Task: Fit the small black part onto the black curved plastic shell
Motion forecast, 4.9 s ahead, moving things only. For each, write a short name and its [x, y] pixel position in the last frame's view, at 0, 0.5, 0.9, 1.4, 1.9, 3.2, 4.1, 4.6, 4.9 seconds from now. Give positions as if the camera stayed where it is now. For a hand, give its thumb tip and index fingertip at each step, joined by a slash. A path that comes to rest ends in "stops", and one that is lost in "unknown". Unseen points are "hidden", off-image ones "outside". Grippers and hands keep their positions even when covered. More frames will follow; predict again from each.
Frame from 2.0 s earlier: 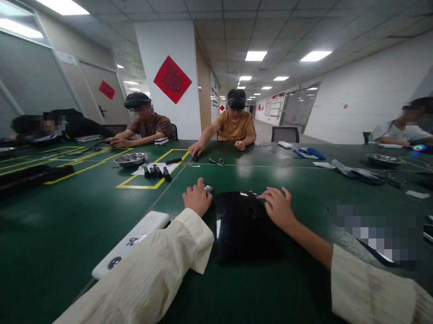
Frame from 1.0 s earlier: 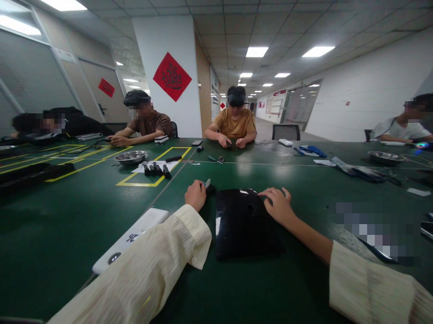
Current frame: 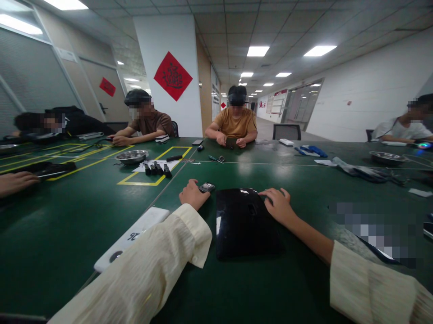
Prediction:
small black part with metal bracket: [206, 188] [210, 184] [222, 184] [243, 193] [244, 194] stops
left hand: [207, 193]/[198, 184] [213, 186]/[203, 177] [224, 195]/[215, 179] [236, 203]/[242, 192] [236, 204]/[244, 195] [244, 208]/[235, 198] [243, 207]/[232, 196] [244, 209]/[233, 196] [243, 211]/[234, 197]
right hand: [268, 200]/[258, 197] [268, 199]/[259, 196] [265, 196]/[256, 191] [250, 201]/[247, 198] [249, 201]/[249, 201] [249, 208]/[247, 200] [255, 196]/[254, 203] [252, 199]/[251, 201] [249, 205]/[249, 200]

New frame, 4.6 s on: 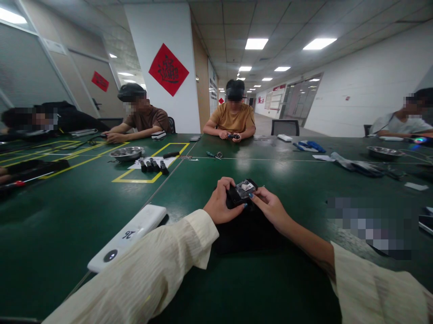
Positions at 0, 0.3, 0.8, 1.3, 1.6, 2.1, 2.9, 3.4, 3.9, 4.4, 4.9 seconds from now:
small black part with metal bracket: [242, 193] [243, 194] [245, 193] [243, 197] [243, 200] [253, 194] [255, 192] [253, 194] [247, 196] [247, 196] hidden
left hand: [242, 205]/[231, 192] [241, 207]/[232, 193] [243, 205]/[235, 193] [238, 201]/[237, 188] [245, 210]/[238, 189] [234, 192]/[233, 181] [216, 182]/[214, 180] [215, 185]/[213, 181] [215, 186]/[214, 182] [216, 186]/[214, 182] [229, 188]/[237, 188]
right hand: [251, 195]/[249, 197] [247, 201]/[247, 196] [246, 201]/[251, 190] [244, 208]/[236, 196] [243, 211]/[242, 185] [251, 199]/[251, 183] [261, 192]/[259, 178] [257, 196]/[255, 181] [266, 186]/[262, 175] [263, 193]/[258, 188] [245, 204]/[236, 183]

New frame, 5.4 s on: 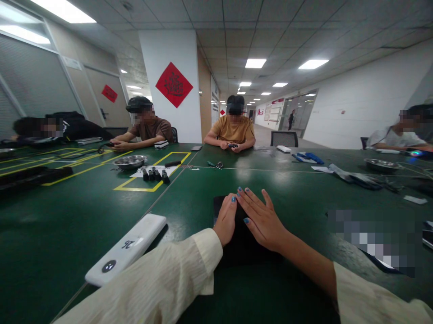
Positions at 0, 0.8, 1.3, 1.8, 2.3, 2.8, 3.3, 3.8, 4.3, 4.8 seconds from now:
black curved plastic shell: [244, 231] [244, 231] [244, 230] [250, 216] [255, 205] [253, 205] [248, 204] [246, 207] [246, 207] [241, 208]
small black part with metal bracket: hidden hidden [246, 203] hidden hidden hidden hidden [263, 206] [262, 208] [258, 212]
left hand: [234, 199]/[245, 200] [242, 201]/[244, 207] [200, 179]/[202, 184] [206, 182]/[205, 188] [233, 202]/[233, 209] [236, 202]/[233, 208] [232, 200]/[233, 205] [231, 205]/[231, 208] [232, 205]/[232, 203] [235, 202]/[232, 215]
right hand: [245, 218]/[237, 197] [245, 223]/[242, 195] [245, 207]/[239, 201] unknown

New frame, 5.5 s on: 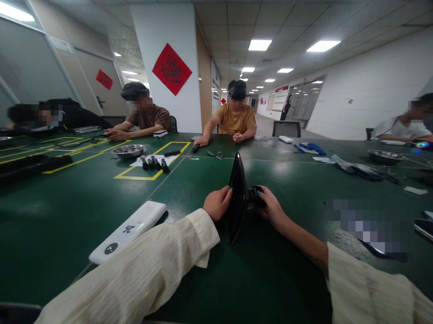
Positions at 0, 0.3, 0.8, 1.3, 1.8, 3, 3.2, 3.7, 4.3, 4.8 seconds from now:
left hand: [232, 191]/[232, 199] [233, 191]/[233, 201] [232, 191]/[229, 205] [231, 191]/[232, 198] [232, 191]/[231, 201] [232, 192]/[231, 200] [233, 191]/[231, 203] [233, 191]/[228, 207] [232, 192]/[230, 199] [232, 191]/[230, 199]

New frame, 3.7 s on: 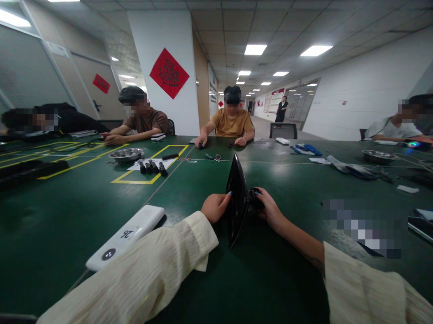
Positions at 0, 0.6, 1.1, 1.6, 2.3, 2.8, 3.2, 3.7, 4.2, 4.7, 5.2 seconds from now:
left hand: [232, 194]/[227, 210] [230, 194]/[229, 202] [230, 194]/[229, 202] [229, 194]/[229, 201] [230, 194]/[229, 201] [229, 196]/[229, 199] [227, 200]/[229, 200] [232, 193]/[229, 203] [232, 195]/[228, 208] [229, 193]/[223, 210] [229, 193]/[227, 204]

